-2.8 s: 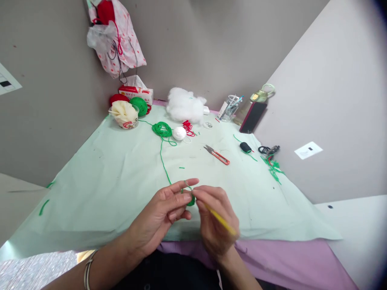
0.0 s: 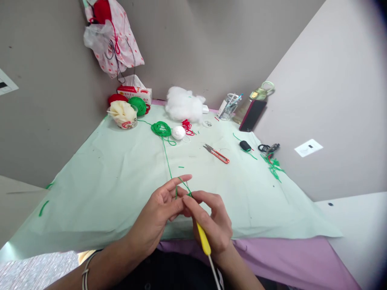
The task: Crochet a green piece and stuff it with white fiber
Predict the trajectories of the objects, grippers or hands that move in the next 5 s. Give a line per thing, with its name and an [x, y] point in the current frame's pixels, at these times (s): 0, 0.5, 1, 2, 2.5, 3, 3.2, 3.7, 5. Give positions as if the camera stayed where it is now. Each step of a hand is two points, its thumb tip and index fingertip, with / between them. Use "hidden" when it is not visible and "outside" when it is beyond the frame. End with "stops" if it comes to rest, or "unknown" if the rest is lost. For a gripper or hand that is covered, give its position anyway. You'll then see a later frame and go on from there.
yellow-handled crochet hook: [203, 238] [216, 221] [229, 193] [233, 197] [240, 202] [228, 187] [231, 189] [235, 194] [217, 234]
right hand: [195, 208]/[185, 202] [197, 201]/[189, 193] [208, 188]/[199, 189] [212, 193]/[202, 194] [212, 194]/[204, 191] [213, 186]/[203, 190] [215, 187]/[203, 191] [215, 191]/[202, 192] [198, 207]/[190, 200]

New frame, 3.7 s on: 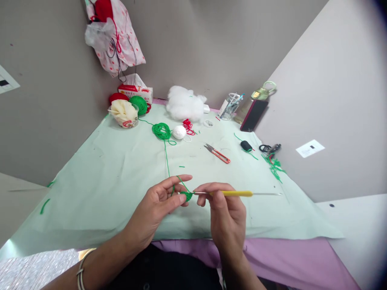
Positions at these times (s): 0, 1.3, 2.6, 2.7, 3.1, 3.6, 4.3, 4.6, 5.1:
yellow-handled crochet hook: [236, 193] [217, 234] [239, 200] [229, 200] [241, 201] [232, 188] [237, 193] stops
right hand: [216, 191]/[203, 192] [199, 206]/[191, 200] [216, 194]/[205, 194] [208, 193]/[199, 193] [214, 193]/[205, 190] [217, 188]/[205, 192] [220, 191]/[207, 193] [215, 194]/[203, 196] [216, 193]/[205, 195]

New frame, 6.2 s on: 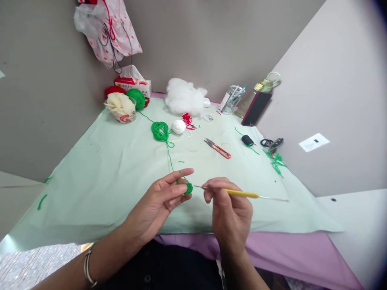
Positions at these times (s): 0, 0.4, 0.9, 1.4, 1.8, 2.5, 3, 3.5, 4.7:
yellow-handled crochet hook: [241, 193] [233, 184] [243, 197] [235, 205] [230, 184] [234, 193] [240, 198] [235, 189] [225, 193]
left hand: [190, 185]/[194, 172] [192, 190]/[193, 174] [191, 187]/[194, 173] [190, 185]/[196, 177] [192, 190]/[194, 175] [193, 189]/[195, 172] [190, 185]/[193, 173] [191, 189]/[192, 175] [194, 192]/[196, 176]
right hand: [215, 188]/[206, 187] [218, 184]/[206, 188] [216, 191]/[206, 190] [208, 194]/[200, 188] [214, 183]/[203, 186] [214, 188]/[203, 189] [213, 189]/[204, 187] [215, 187]/[202, 187] [206, 186]/[198, 185]

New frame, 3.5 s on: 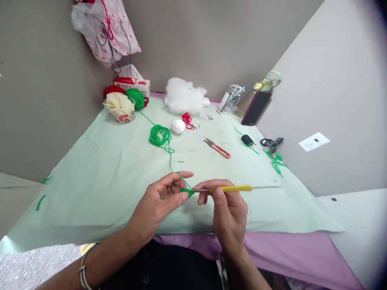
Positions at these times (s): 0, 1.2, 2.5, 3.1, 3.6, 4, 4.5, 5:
yellow-handled crochet hook: [235, 188] [225, 192] [209, 225] [231, 183] [237, 204] [212, 219] [230, 185] [235, 205]
right hand: [215, 187]/[202, 187] [205, 186]/[198, 185] [198, 198]/[190, 191] [216, 184]/[203, 187] [209, 194]/[200, 189] [196, 197]/[189, 189] [211, 183]/[201, 184] [210, 200]/[200, 193]

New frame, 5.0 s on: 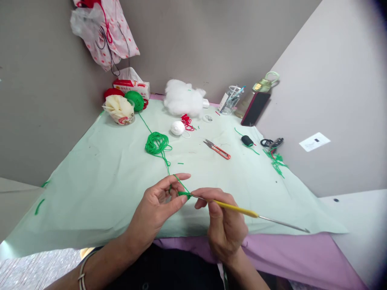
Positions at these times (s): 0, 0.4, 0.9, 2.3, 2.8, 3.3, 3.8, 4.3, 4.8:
yellow-handled crochet hook: [235, 208] [243, 206] [221, 212] [232, 191] [205, 235] [224, 205] [229, 193] [214, 231] [228, 202]
right hand: [209, 203]/[199, 196] [215, 197]/[204, 192] [201, 200]/[194, 192] [212, 188]/[200, 189] [194, 206]/[185, 198] [199, 196]/[191, 191] [207, 188]/[200, 186] [197, 207]/[186, 199] [200, 195]/[192, 190]

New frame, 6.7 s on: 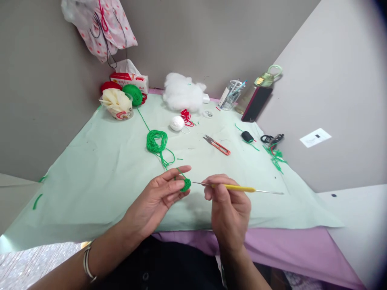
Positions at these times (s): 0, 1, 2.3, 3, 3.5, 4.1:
yellow-handled crochet hook: [238, 188] [237, 190] [233, 192] [227, 197] [229, 181] [220, 182]
small green crochet piece: [186, 184] [187, 188] [187, 192] [192, 190] [192, 191] [206, 199]
left hand: [187, 181]/[191, 169] [188, 184]/[191, 170] [189, 188]/[190, 173] [197, 187]/[194, 168] [195, 186]/[197, 176] [144, 141]/[140, 148]
right hand: [215, 184]/[205, 183] [215, 186]/[205, 186] [210, 189]/[199, 187] [204, 189]/[195, 184] [214, 178]/[203, 180] [218, 180]/[209, 186]

